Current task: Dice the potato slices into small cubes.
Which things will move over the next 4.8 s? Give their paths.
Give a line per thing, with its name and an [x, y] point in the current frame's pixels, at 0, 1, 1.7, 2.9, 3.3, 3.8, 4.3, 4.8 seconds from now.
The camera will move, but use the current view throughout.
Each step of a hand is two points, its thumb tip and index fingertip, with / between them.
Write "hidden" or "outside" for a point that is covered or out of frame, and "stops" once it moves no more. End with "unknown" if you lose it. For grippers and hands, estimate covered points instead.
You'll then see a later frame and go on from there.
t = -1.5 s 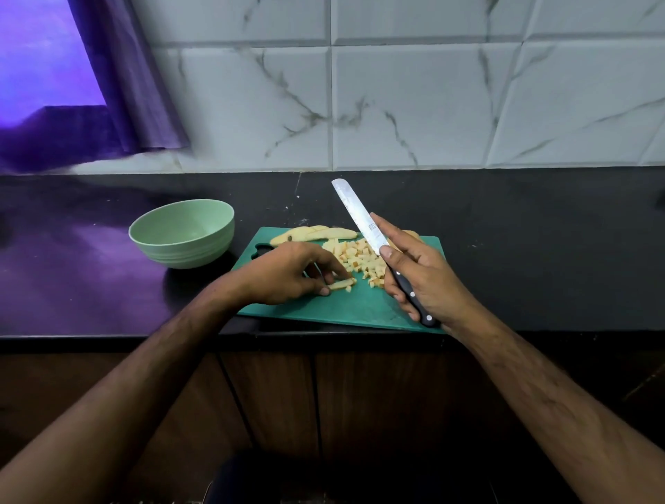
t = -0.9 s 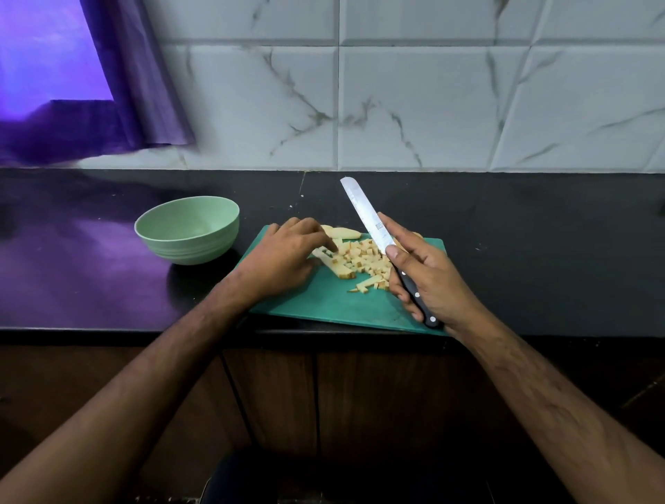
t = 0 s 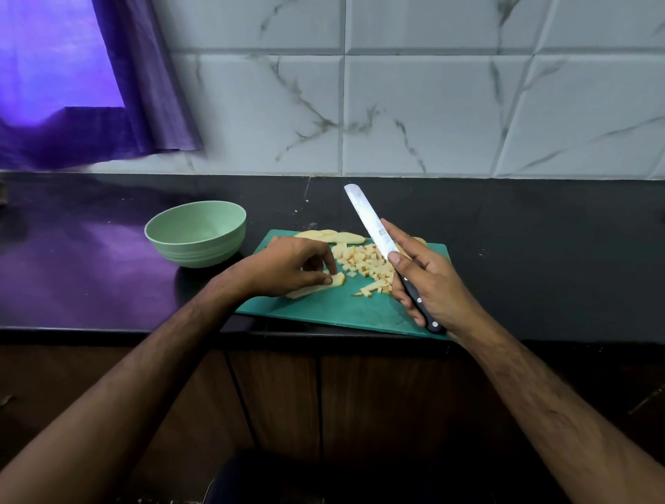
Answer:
black-handled knife: [393, 257] [392, 258] [392, 259] [385, 264] [395, 306] [390, 308] [374, 316] [368, 315]
long potato strip: [315, 288] [316, 283] [327, 265] [322, 282] [318, 284] [312, 286] [304, 288] [300, 289]
left hand: [332, 280]/[333, 272] [304, 287]/[336, 273] [331, 268]/[339, 254] [311, 288]/[313, 277] [307, 292]/[314, 284] [295, 295]/[304, 288] [292, 296]/[302, 288] [278, 298]/[303, 289]
right hand: [392, 253]/[385, 217] [390, 254]/[384, 217] [390, 254]/[383, 217] [382, 261]/[370, 222] [393, 305]/[365, 271] [384, 303]/[359, 267] [369, 309]/[348, 272] [363, 309]/[343, 271]

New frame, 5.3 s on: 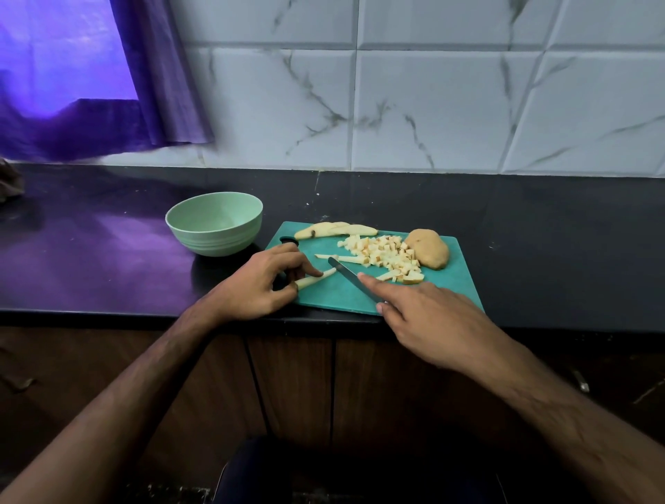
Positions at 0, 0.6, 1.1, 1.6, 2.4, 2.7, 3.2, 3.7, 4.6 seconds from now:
black-handled knife: [381, 301] [378, 293] [373, 292] [368, 294] [358, 301] [363, 307] [358, 307] [356, 308] [350, 292]
left hand: [293, 287]/[319, 276] [294, 289]/[320, 275] [295, 288]/[319, 276] [298, 287]/[315, 277] [301, 286]/[310, 278] [303, 285]/[310, 278] [305, 285]/[309, 279] [306, 284]/[307, 279] [306, 284]/[304, 278]
right hand: [374, 292]/[355, 258] [374, 287]/[354, 252] [369, 286]/[348, 251] [365, 287]/[344, 252] [354, 294]/[335, 259] [359, 301]/[340, 262] [353, 302]/[336, 263] [349, 304]/[333, 263] [346, 286]/[329, 250]

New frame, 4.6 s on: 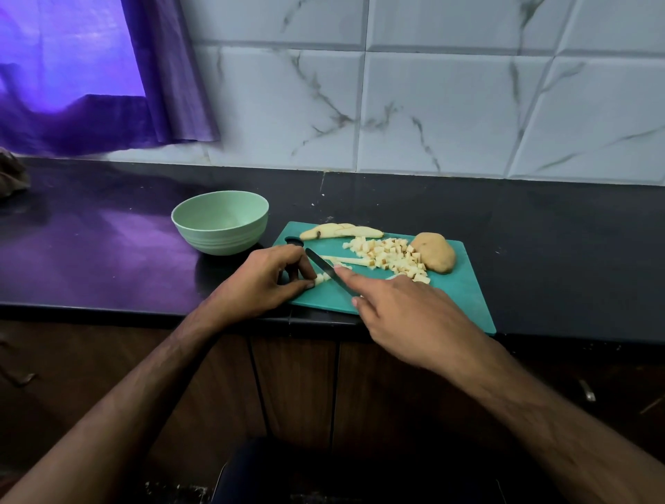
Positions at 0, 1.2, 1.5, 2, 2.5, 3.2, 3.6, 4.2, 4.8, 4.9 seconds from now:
black-handled knife: [356, 294] [346, 309] [378, 320] [420, 312] [412, 243] [415, 244] [412, 245] [419, 284] [425, 271] [426, 269]
long potato strip: [317, 280] [316, 280] [319, 279] [323, 277] [324, 274] [354, 276] [354, 276] [354, 276] hidden hidden
thin tapered potato strip: [345, 260] [345, 260] [345, 260] [345, 260] [355, 261] [362, 251] [345, 238] [318, 265] [323, 264] [330, 264]
left hand: [311, 285]/[309, 279] [315, 283]/[325, 275] [318, 284]/[326, 277] [319, 282]/[326, 261] [347, 285]/[341, 258] [358, 255]/[367, 248] [339, 244]/[354, 230] [316, 272]/[320, 264] [315, 268]/[316, 263] [320, 266]/[322, 261]
right hand: [353, 288]/[336, 252] [337, 304]/[322, 263] [369, 319]/[341, 278] [414, 310]/[376, 287] [412, 237]/[402, 205] [416, 239]/[408, 207] [413, 242]/[405, 208] [420, 289]/[387, 255] [418, 270]/[392, 245] [417, 266]/[394, 239]

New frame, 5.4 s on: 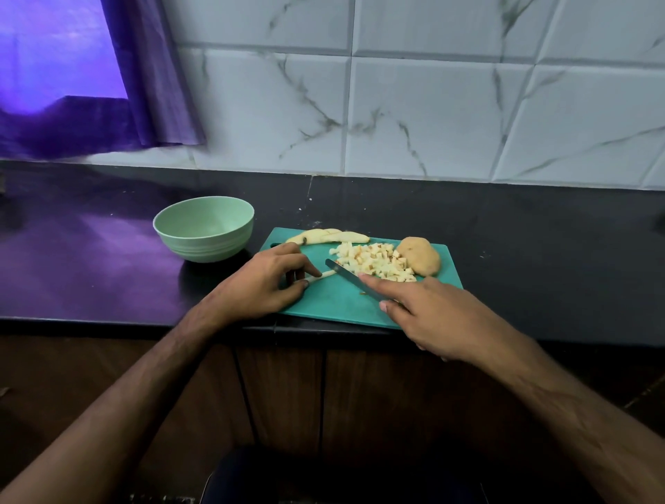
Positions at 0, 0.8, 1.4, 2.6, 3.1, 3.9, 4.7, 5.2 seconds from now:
black-handled knife: [384, 299] [380, 308] [373, 297] [357, 308] [359, 314] [347, 316] [348, 317] [397, 313]
thin tapered potato strip: [317, 276] [311, 280] [311, 280] [307, 281] [307, 282] [304, 280] [302, 281] hidden
left hand: [306, 282]/[317, 277] [292, 291]/[316, 279] [299, 288]/[311, 281] [303, 285]/[304, 283] [305, 286]/[301, 284] [303, 286]/[307, 262] [306, 285]/[316, 275] [304, 286]/[313, 281]
right hand: [378, 295]/[354, 265] [374, 301]/[352, 271] [369, 293]/[348, 261] [353, 301]/[332, 268] [352, 310]/[332, 273] [341, 310]/[321, 272] [341, 313]/[320, 274] [394, 311]/[357, 285]

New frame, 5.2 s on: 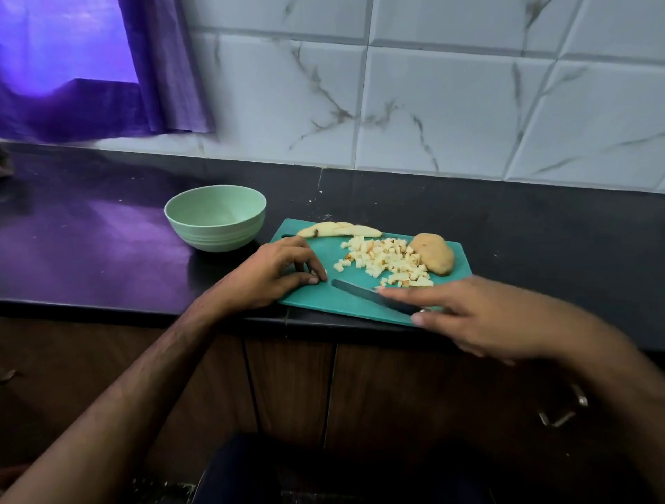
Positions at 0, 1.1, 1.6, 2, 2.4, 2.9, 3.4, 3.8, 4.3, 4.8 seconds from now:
black-handled knife: [415, 310] [429, 234] [431, 234] [428, 234] [425, 236] [395, 256] [377, 285] [367, 277] [392, 302] [392, 324]
tapered potato slice: [334, 228] [334, 228] [361, 228] [339, 230] [333, 267] stops
left hand: [316, 279]/[325, 275] [348, 214]/[360, 209] [359, 228]/[367, 219] [340, 225]/[351, 209] [324, 258]/[335, 252] [322, 271]/[323, 262] [330, 276]/[323, 264] stops
right hand: [410, 308]/[374, 280] [429, 232]/[428, 199] [430, 231]/[429, 198] [429, 231]/[428, 198] [425, 233]/[424, 199] [390, 254]/[377, 216] [368, 279]/[348, 250] [360, 265]/[340, 247] [386, 295]/[359, 269] [392, 327]/[367, 278]

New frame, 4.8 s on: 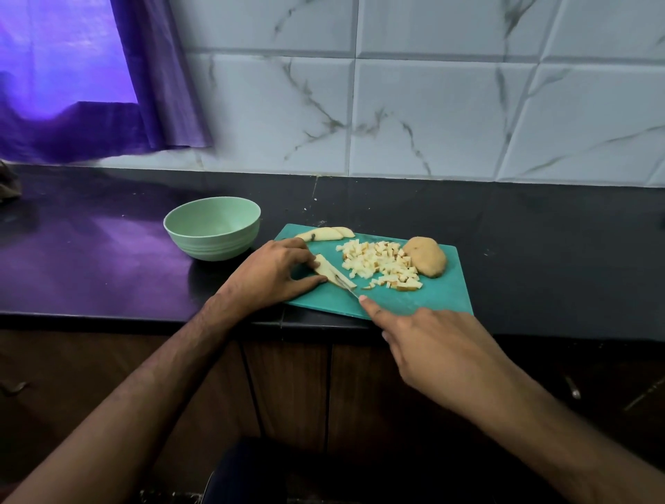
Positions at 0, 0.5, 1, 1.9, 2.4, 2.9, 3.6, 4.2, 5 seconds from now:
black-handled knife: [381, 322] [371, 275] [355, 280] [379, 292] [375, 285] [371, 282] [369, 290] [365, 298] [362, 297]
tapered potato slice: [331, 272] [327, 273] [329, 275] [321, 272] [326, 270] [315, 264] [311, 268] stops
left hand: [326, 277]/[316, 270] [321, 276]/[316, 268] [321, 275]/[317, 269] [313, 271]/[313, 265] [312, 271]/[317, 261] [301, 269]/[306, 262] [297, 276]/[302, 271] stops
right hand: [382, 325]/[356, 279] [363, 269]/[344, 246] [347, 270]/[327, 253] [373, 286]/[352, 262] [367, 282]/[350, 254] [363, 280]/[343, 251] [363, 285]/[342, 257] [356, 296]/[338, 264] [357, 289]/[335, 257]

